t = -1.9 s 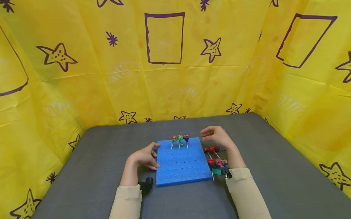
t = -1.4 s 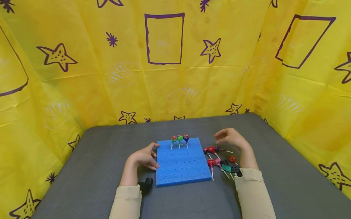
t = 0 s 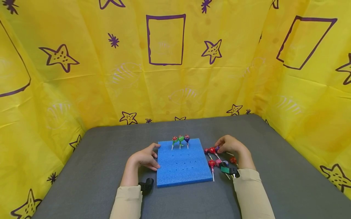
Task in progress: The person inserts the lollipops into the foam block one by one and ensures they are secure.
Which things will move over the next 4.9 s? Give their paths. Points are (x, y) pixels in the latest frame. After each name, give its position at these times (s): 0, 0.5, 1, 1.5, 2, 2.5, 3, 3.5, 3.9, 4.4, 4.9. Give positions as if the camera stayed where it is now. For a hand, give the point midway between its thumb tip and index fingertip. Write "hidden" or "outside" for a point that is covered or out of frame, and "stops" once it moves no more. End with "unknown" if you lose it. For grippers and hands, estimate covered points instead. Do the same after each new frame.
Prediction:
purple lollipop with white stick: (218, 149) (219, 147) (214, 145) (210, 145) (206, 141) (202, 132) (196, 131) (189, 133) (183, 136) (179, 140) (174, 144)
right hand: (215, 151) (216, 149) (210, 145) (207, 145) (203, 140) (201, 130) (194, 129) (187, 131) (181, 135) (177, 140) (172, 143)

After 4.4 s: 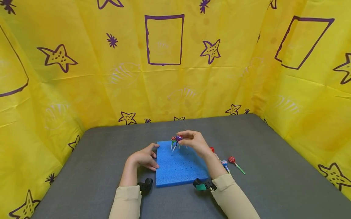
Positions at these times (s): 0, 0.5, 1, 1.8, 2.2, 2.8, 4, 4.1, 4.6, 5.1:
purple lollipop with white stick: (178, 140) (173, 144) stops
right hand: (176, 140) (171, 143) (171, 143) (170, 146) (170, 146) (171, 145) (198, 137) (201, 138) (209, 143) (209, 148)

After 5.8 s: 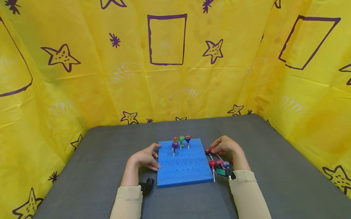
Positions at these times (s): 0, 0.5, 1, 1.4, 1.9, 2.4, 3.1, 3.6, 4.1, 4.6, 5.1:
red lollipop with white stick: (213, 151) (214, 149) (213, 144) (212, 138) (208, 134) (203, 134) (194, 136) (188, 139) (184, 142) (183, 143) (183, 145)
right hand: (210, 151) (210, 149) (210, 143) (209, 137) (205, 133) (201, 133) (192, 134) (185, 138) (181, 140) (180, 142) (180, 144)

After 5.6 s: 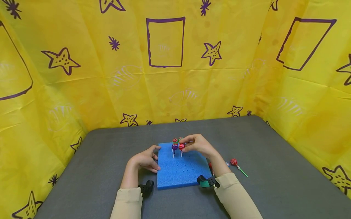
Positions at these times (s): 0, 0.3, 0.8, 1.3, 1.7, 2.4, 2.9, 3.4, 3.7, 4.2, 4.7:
right hand: (179, 147) (179, 147) (182, 145) (186, 142) (192, 141) (202, 145) (206, 149) (206, 152) (205, 152) (205, 153) (205, 150)

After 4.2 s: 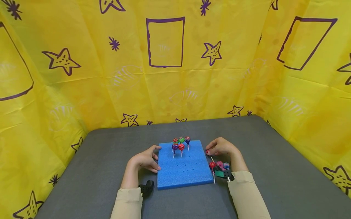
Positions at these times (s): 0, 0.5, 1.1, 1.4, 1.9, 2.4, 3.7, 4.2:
dark pink lollipop with yellow stick: (208, 153) (209, 151) (209, 146) (209, 142) (207, 138) (202, 138) (191, 143) (190, 144)
right hand: (205, 153) (205, 150) (206, 144) (207, 140) (205, 136) (200, 135) (189, 141) (188, 143)

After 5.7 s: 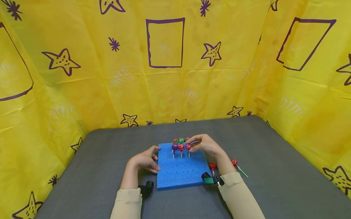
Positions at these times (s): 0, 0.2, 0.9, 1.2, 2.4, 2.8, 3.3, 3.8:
right hand: (186, 148) (186, 148) (189, 144) (193, 141) (230, 150) (232, 157) (230, 160) (229, 162)

